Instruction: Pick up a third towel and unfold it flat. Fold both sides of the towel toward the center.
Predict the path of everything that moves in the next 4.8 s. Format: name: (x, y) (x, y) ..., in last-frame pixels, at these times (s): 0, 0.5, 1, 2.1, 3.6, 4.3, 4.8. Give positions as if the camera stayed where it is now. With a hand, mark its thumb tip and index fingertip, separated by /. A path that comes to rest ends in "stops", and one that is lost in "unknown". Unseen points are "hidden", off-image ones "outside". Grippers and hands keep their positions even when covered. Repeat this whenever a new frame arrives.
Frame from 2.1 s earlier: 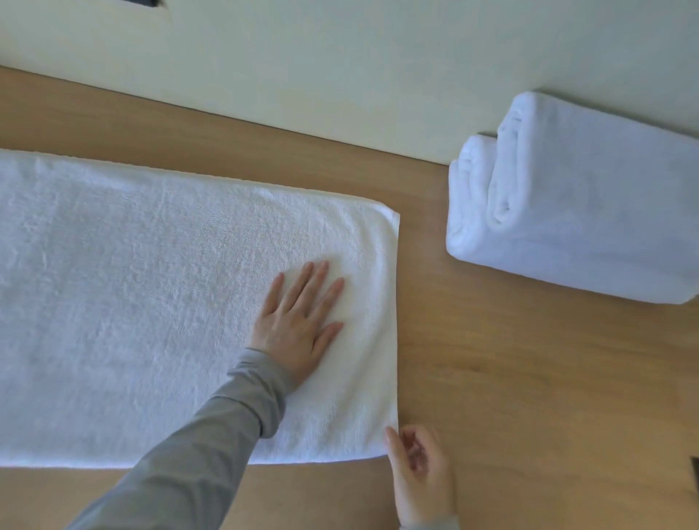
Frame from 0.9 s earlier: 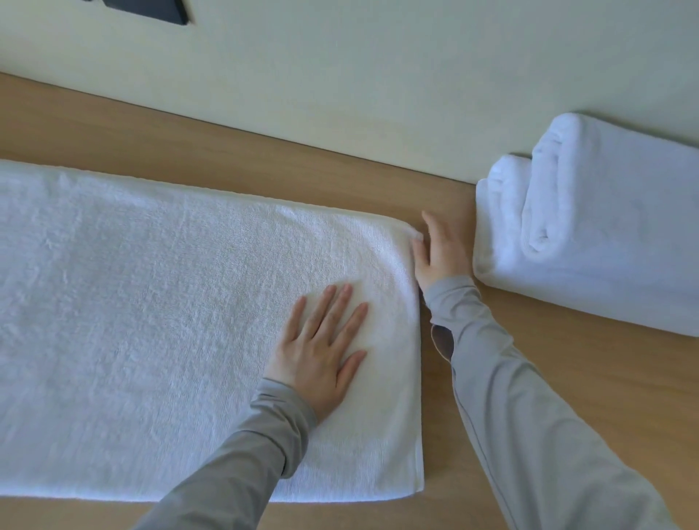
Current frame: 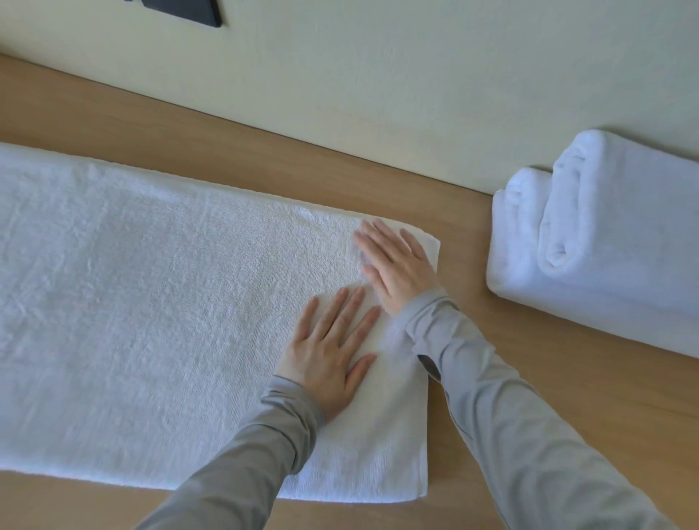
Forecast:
white towel with embossed lettering: (142, 328) (142, 328) (154, 314) (150, 311) (99, 305) (70, 286) (49, 281)
left hand: (370, 351)/(370, 306) (362, 350)/(359, 313) (347, 463)/(323, 493) outside/(220, 484) outside outside outside
right hand: (369, 261)/(360, 233) (423, 260)/(434, 227) (385, 240)/(397, 222) (405, 72)/(409, 49) outside/(10, 128) outside outside

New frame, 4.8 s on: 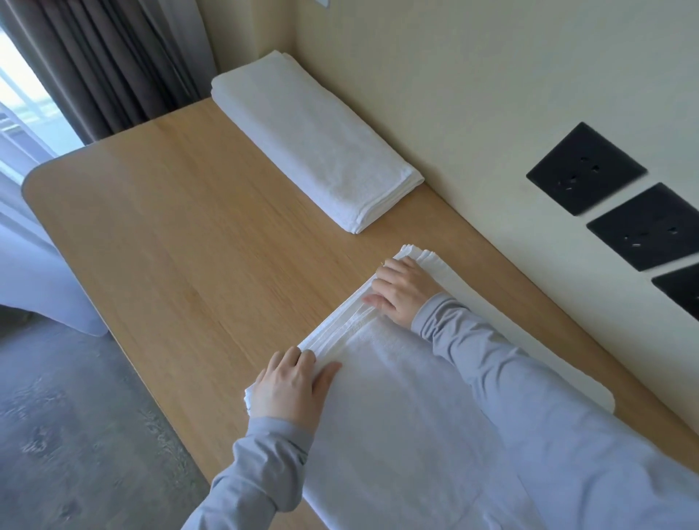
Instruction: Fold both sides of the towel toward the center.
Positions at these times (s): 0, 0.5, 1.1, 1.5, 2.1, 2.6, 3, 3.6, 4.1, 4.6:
left hand: (340, 361)/(309, 383) (327, 366)/(296, 385) (309, 348)/(275, 374) (299, 354)/(264, 392) (352, 393)/(338, 364) (349, 403)/(330, 353) (349, 406)/(326, 352) outside/(436, 481) outside/(437, 481) (384, 460)/(353, 401)
right hand: (361, 288)/(388, 294) (352, 280)/(382, 281) (349, 271)/(389, 273) (367, 262)/(396, 271) (334, 341)/(313, 330) (390, 288)/(397, 246) (496, 320)/(506, 292) (534, 389)/(529, 341) (527, 473)/(508, 413) (412, 393)/(399, 352)

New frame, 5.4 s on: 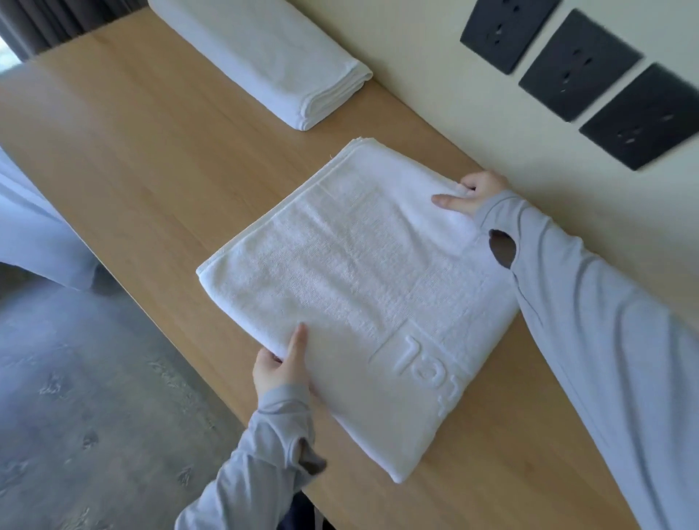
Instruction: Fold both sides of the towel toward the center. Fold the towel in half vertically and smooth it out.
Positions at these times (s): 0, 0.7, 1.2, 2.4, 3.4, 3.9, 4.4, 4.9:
white towel with embossed lettering: (366, 290) (469, 362) (470, 364) (477, 372) (501, 312) (491, 307) (519, 308) (519, 308)
left hand: (303, 322)/(301, 342) (396, 275)/(382, 256) (421, 356)/(432, 312) (320, 402)/(367, 363) (459, 183)/(429, 213) (443, 181)/(422, 204) (539, 286)/(545, 248) (484, 267)/(480, 217)
right hand: (430, 195)/(465, 195) (585, 442)/(596, 459) (550, 449)/(578, 420) outside/(509, 504) (633, 328)/(642, 347) (624, 321)/(633, 349) (550, 299)/(554, 289) (591, 339)/(612, 317)

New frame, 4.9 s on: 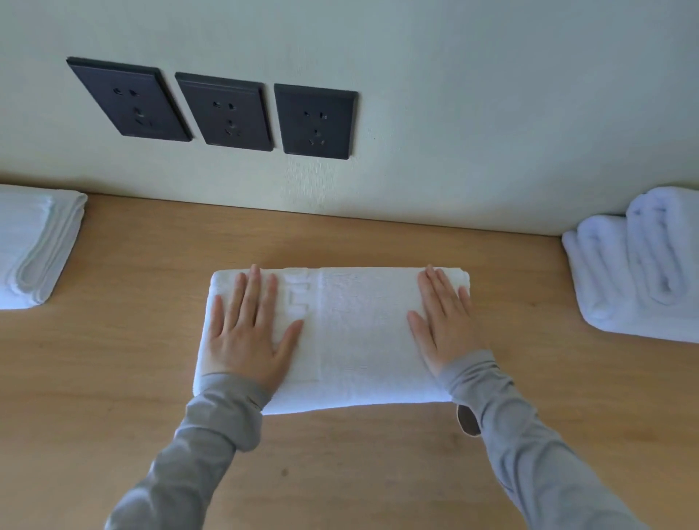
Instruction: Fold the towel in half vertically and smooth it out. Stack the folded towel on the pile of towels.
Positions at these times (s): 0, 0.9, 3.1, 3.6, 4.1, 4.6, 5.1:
white towel with embossed lettering: (339, 337) (344, 334) hidden outside outside outside outside
left hand: (293, 320)/(264, 274) (234, 430)/(254, 330) unknown
right hand: (413, 310)/(422, 271) (437, 400)/(429, 320) unknown

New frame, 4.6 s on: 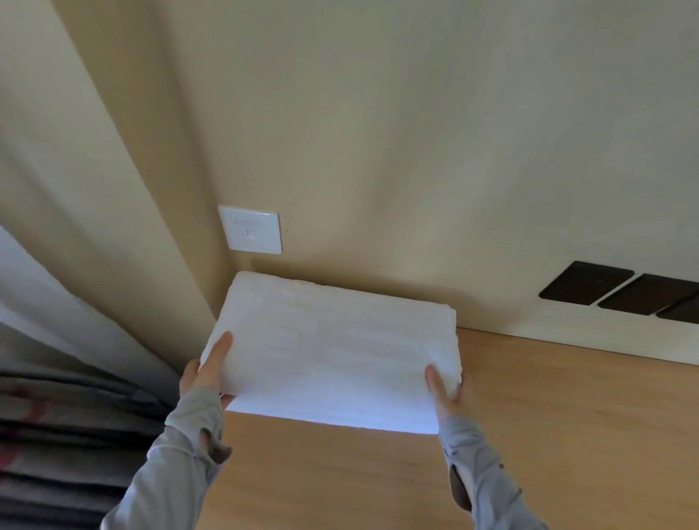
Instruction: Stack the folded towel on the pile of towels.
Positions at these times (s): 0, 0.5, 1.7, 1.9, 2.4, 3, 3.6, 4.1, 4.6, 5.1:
white towel with embossed lettering: (333, 350) (348, 391) stops
left hand: (229, 334)/(214, 355) (320, 339)/(310, 296) (595, 348)/(570, 278) outside unknown
right hand: (425, 369)/(435, 365) (357, 346)/(371, 311) outside outside unknown

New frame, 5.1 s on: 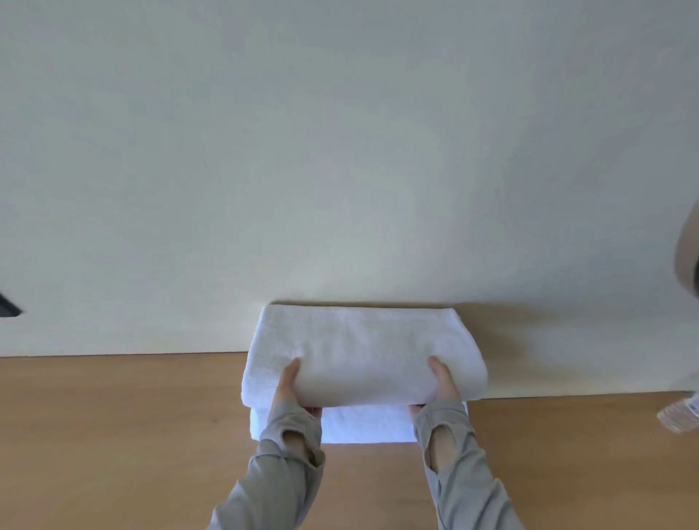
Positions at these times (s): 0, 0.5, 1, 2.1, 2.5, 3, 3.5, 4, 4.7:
plain white folded towel: (363, 355) (223, 356) outside outside outside outside outside outside outside
left hand: (301, 355)/(297, 375) (125, 373)/(131, 392) unknown
right hand: (425, 354)/(428, 358) (302, 349)/(307, 349) outside outside outside unknown

